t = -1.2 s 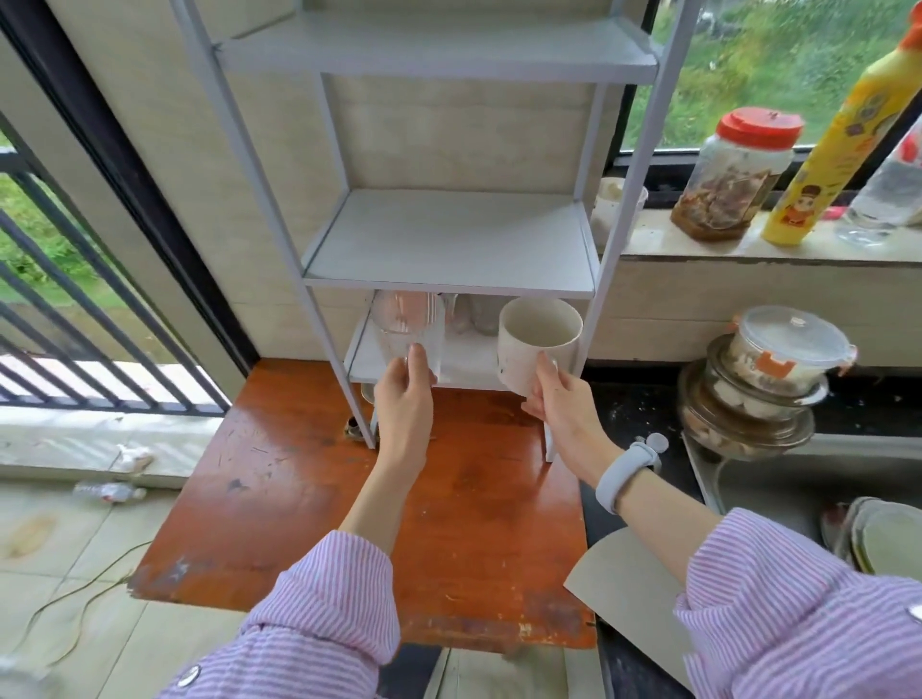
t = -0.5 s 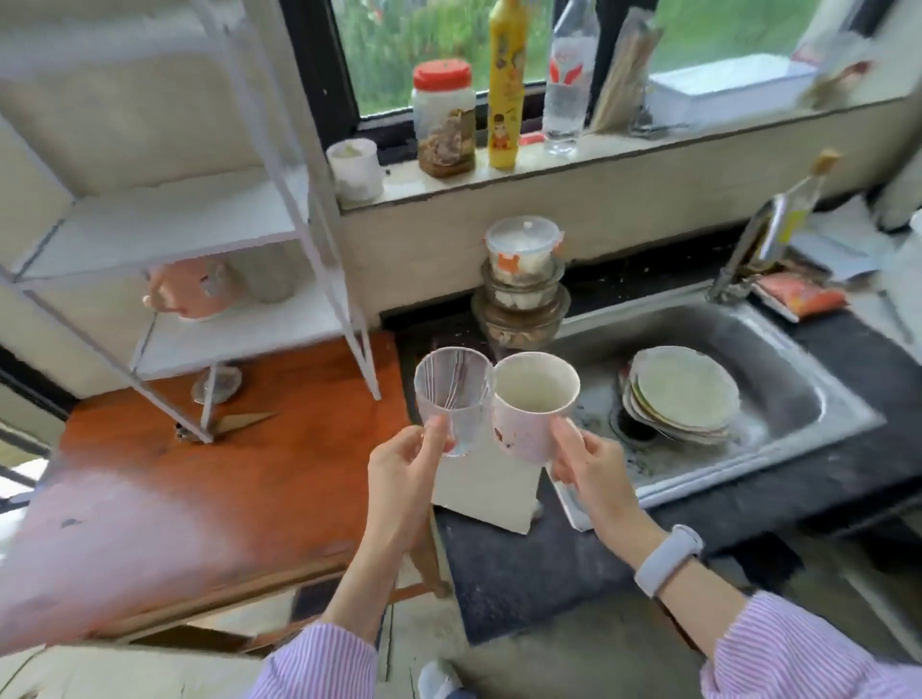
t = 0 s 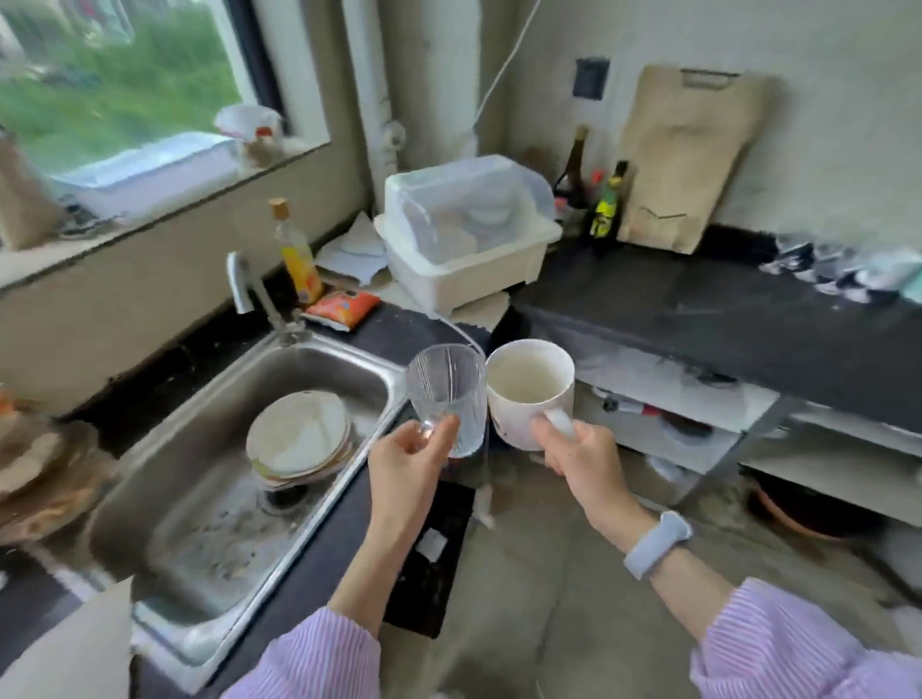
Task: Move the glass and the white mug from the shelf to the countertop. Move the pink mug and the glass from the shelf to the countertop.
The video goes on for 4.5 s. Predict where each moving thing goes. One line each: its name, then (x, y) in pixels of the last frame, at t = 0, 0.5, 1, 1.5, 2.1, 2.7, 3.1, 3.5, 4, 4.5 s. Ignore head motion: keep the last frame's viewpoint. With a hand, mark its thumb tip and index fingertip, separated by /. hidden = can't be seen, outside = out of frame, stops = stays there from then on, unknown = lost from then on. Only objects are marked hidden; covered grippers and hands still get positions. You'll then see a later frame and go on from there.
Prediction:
ribbed clear glass mug: (448, 398) (718, 267) (850, 254) outside outside outside outside outside hidden hidden
white mug with small print: (529, 392) (795, 281) (920, 276) outside outside outside outside outside hidden hidden
left hand: (446, 417)/(428, 462) (714, 271)/(679, 300) (848, 252)/(814, 273) outside/(901, 279) outside/(912, 291) outside (914, 301)/(903, 293) (815, 238)/(802, 231) (606, 251)/(582, 245) outside
right hand: (520, 417)/(549, 458) (788, 303)/(796, 323) (914, 292)/(911, 299) outside outside outside outside (857, 241)/(851, 233) (651, 242)/(627, 233) (392, 567)/(343, 573)

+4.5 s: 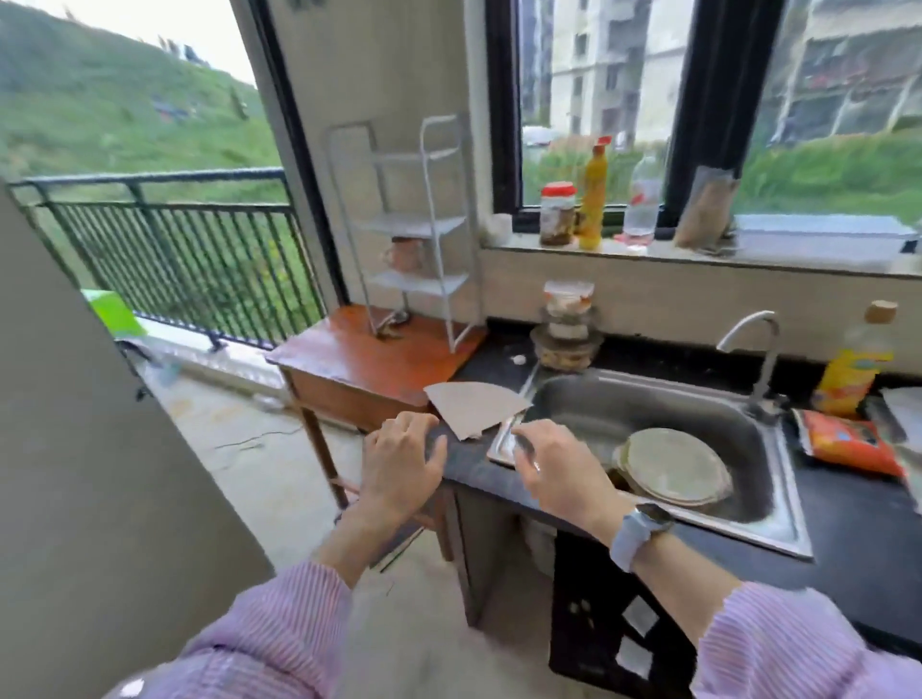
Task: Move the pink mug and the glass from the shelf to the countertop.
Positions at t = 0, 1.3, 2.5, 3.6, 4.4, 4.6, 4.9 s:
pink mug: (405, 255) (405, 255) (391, 267) (651, 400) hidden hidden hidden
grid-patterned clear glass mug: hidden (411, 254) (401, 257) (679, 444) hidden hidden hidden
left hand: (444, 440)/(436, 428) (373, 274)/(374, 269) (384, 260)/(380, 273) (631, 390)/(611, 406) unknown
right hand: (521, 451)/(515, 431) (391, 276)/(397, 267) (399, 258)/(392, 273) (651, 458)/(640, 490) unknown

